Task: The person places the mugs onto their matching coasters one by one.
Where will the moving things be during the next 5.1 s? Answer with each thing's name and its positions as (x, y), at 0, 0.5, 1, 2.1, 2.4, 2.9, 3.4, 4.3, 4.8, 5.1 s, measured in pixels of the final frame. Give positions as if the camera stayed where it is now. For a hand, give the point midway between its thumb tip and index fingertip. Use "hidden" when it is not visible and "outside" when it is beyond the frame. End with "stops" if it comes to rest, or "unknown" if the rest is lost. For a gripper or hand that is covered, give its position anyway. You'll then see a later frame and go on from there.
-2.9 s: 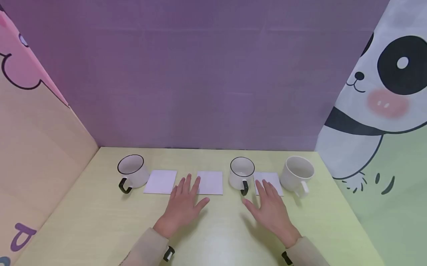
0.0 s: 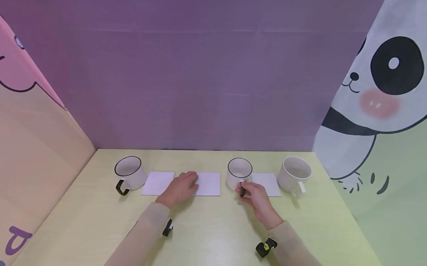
white mug with black rim and handle: (239, 174) (239, 174) (238, 173) (239, 166) (236, 166) (229, 167) (223, 168) (213, 168) (210, 169) (209, 169)
right hand: (233, 184) (232, 184) (231, 181) (230, 176) (227, 176) (221, 176) (215, 176) (205, 176) (202, 175) (201, 177)

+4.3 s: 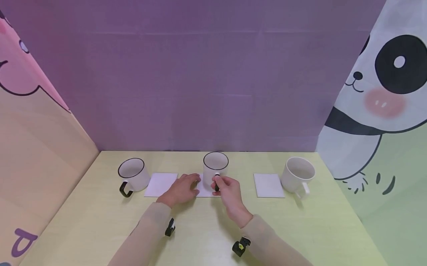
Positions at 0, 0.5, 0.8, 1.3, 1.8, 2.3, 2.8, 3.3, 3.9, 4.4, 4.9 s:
right hand: (208, 177) (205, 176) (204, 178) (202, 181) (203, 184) (214, 186) (227, 184) (241, 183) (257, 180) (274, 177) (293, 179)

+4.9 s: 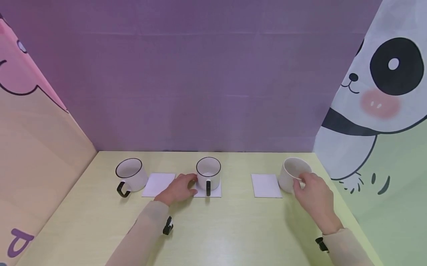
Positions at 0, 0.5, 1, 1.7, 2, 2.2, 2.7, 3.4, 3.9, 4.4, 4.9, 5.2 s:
left hand: (193, 183) (192, 182) (192, 183) (193, 182) (192, 183) (190, 180) (185, 172) (187, 161) (198, 158) (212, 162) (228, 160) (235, 161)

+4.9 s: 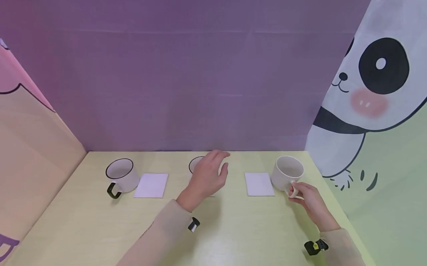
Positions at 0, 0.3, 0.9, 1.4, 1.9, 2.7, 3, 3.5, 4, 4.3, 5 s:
plain white mug: (287, 174) (287, 174) (287, 174) (287, 174) (288, 174) (288, 174) (289, 174) (288, 173) (288, 171) (287, 168) (280, 168)
left hand: (221, 159) (228, 161) (238, 170) (241, 175) (241, 179) (243, 183) unknown
right hand: (283, 184) (283, 184) (283, 184) (283, 184) (283, 184) (283, 185) (285, 184) (286, 181) (285, 181) (284, 180) (276, 179)

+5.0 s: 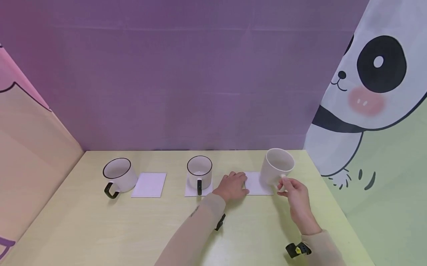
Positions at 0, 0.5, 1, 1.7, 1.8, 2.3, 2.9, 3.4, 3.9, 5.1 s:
plain white mug: (277, 167) (271, 168) (266, 169) (262, 170) stops
left hand: (241, 183) (241, 183) (241, 183) (241, 183) (241, 183) (241, 183) (236, 187) (235, 196) (221, 194) (182, 161)
right hand: (273, 178) (267, 178) (261, 178) (255, 179) stops

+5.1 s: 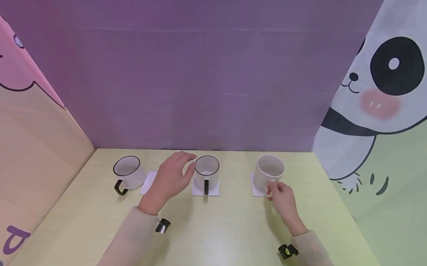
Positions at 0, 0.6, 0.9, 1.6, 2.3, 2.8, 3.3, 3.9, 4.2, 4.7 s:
left hand: (190, 160) (166, 155) (159, 158) (144, 164) (128, 169) (114, 175) (116, 181) (120, 183) stops

